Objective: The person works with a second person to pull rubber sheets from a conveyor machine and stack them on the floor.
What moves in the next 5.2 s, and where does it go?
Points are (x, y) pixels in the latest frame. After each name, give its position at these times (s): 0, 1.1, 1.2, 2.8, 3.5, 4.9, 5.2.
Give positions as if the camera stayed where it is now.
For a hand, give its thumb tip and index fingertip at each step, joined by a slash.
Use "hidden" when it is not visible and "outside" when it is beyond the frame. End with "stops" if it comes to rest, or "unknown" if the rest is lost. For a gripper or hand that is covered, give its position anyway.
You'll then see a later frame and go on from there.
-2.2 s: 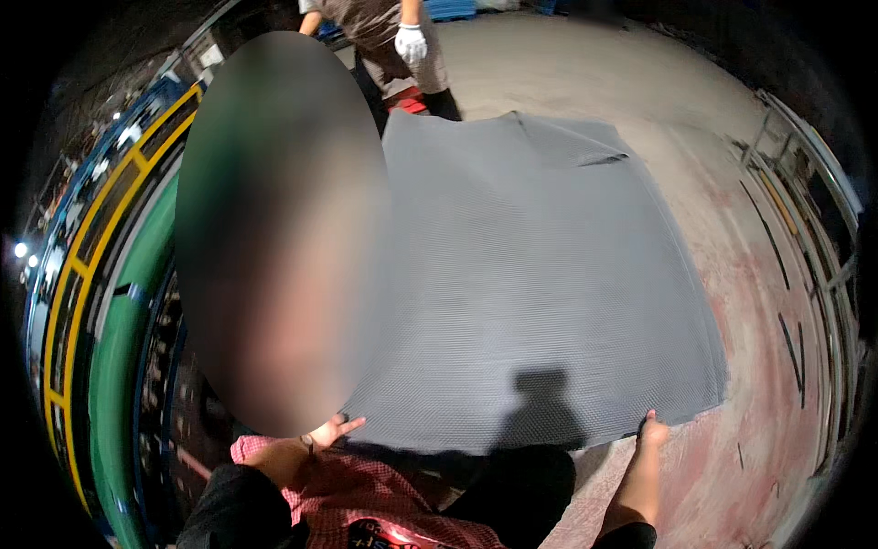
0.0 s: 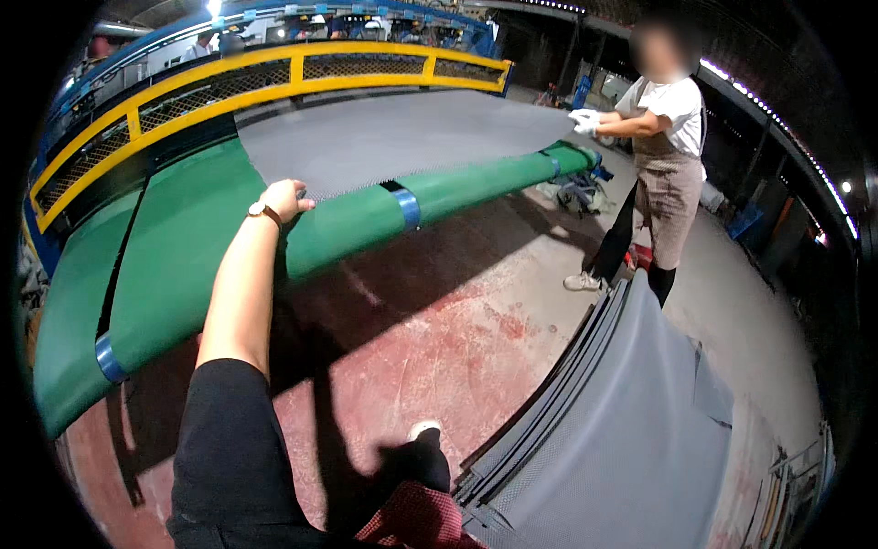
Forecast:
gray textured rubber sheet: (405, 137) (489, 211) (507, 213) (640, 461) (629, 447) (642, 458) (637, 460)
left hand: (311, 205)/(301, 186) (431, 384)/(428, 349) (394, 368)/(371, 332) (536, 485)/(540, 493) (525, 525)/(537, 520) (451, 480)/(445, 473) (476, 498)/(473, 492)
right hand: outside (509, 343)/(507, 334) (530, 357)/(528, 345) outside outside outside outside

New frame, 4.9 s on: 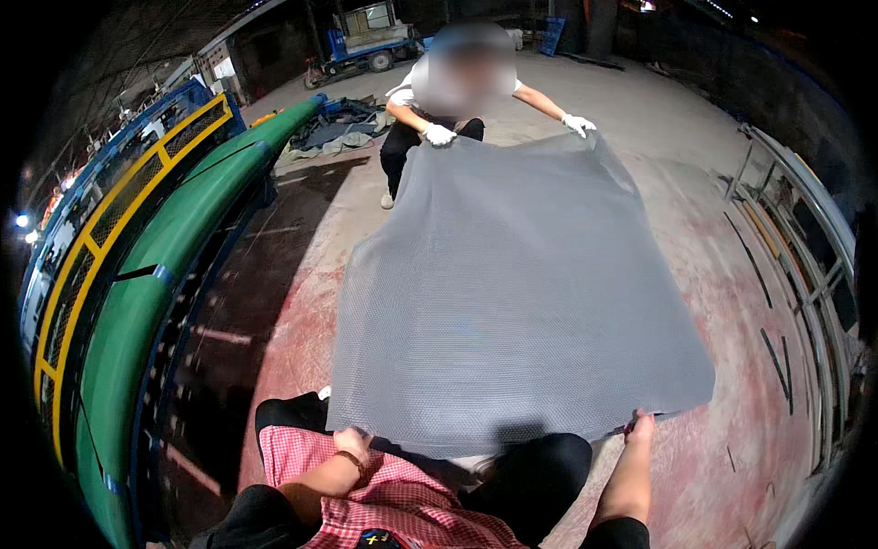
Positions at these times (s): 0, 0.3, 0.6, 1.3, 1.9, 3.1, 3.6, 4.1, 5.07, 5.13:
gray textured rubber sheet: (521, 288) (518, 293) (517, 287) (522, 290) (505, 292) (498, 291) (493, 293) (504, 291) stops
left hand: (354, 426)/(350, 423) (368, 427)/(363, 424) (354, 411)/(351, 411) (422, 430)/(429, 424) (365, 416)/(364, 417) (364, 381)/(362, 371) (340, 393)/(334, 386) (353, 396)/(351, 397) (348, 392)/(341, 379) (336, 381)/(330, 368)
right hand: (639, 410)/(641, 410) (640, 409)/(661, 397) (646, 411)/(657, 404) (572, 396)/(580, 383) (575, 392)/(578, 385) (579, 383)/(578, 382) (570, 382)/(569, 381) (572, 381)/(570, 381) (566, 379)/(565, 380) (576, 377)/(575, 379)

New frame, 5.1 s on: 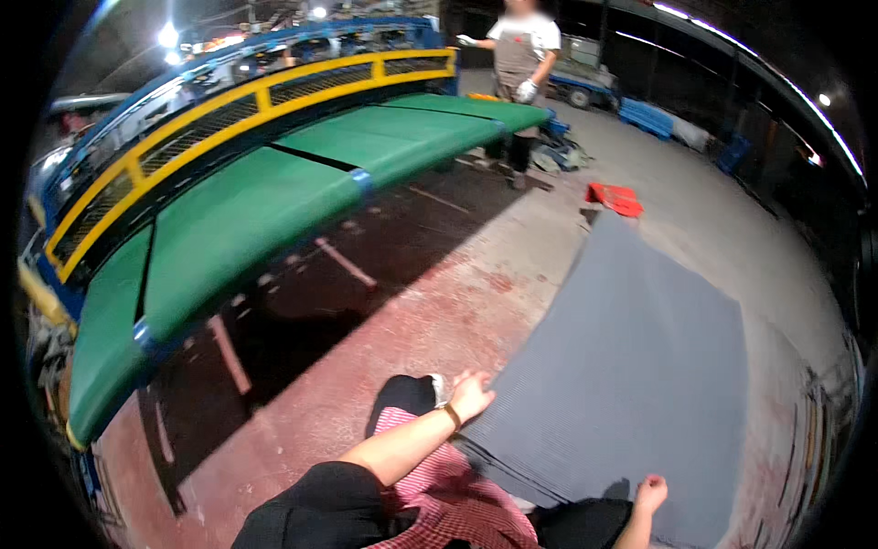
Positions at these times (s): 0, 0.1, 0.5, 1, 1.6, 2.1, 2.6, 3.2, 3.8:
left hand: (491, 394)/(488, 378) (489, 379)/(487, 364) (447, 359)/(450, 354) (452, 368)/(454, 360) (440, 367)/(440, 365) (485, 415)/(472, 408) (490, 426)/(472, 415) (481, 436)/(468, 421) (468, 373)/(468, 368)

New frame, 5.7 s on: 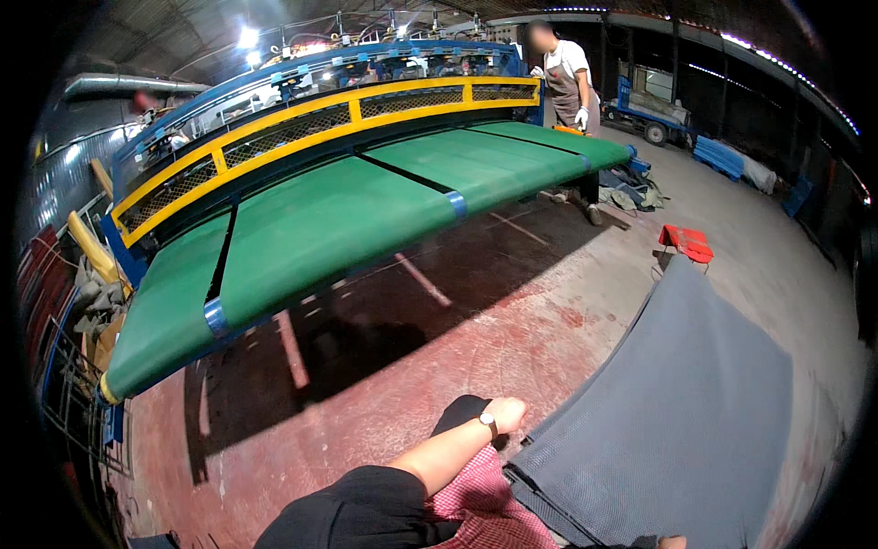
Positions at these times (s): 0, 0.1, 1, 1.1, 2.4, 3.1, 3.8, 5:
left hand: (521, 419)/(519, 416) (521, 419)/(518, 416) (522, 419)/(519, 417) (520, 420)/(517, 417) (521, 420)/(518, 417) (519, 420)/(519, 417) (536, 420)/(536, 415) (538, 519)/(540, 517)

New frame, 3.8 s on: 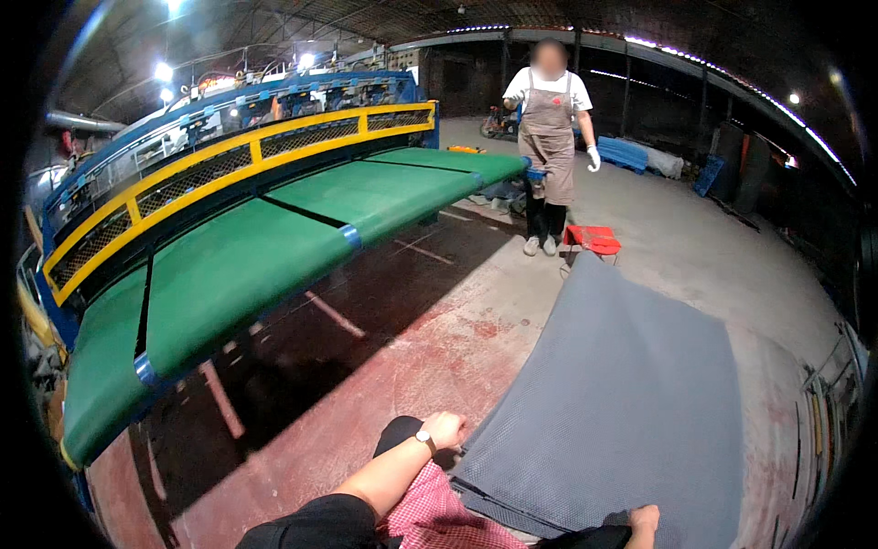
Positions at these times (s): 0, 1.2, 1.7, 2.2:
left hand: (464, 431)/(463, 426) (496, 523)/(498, 521) stops

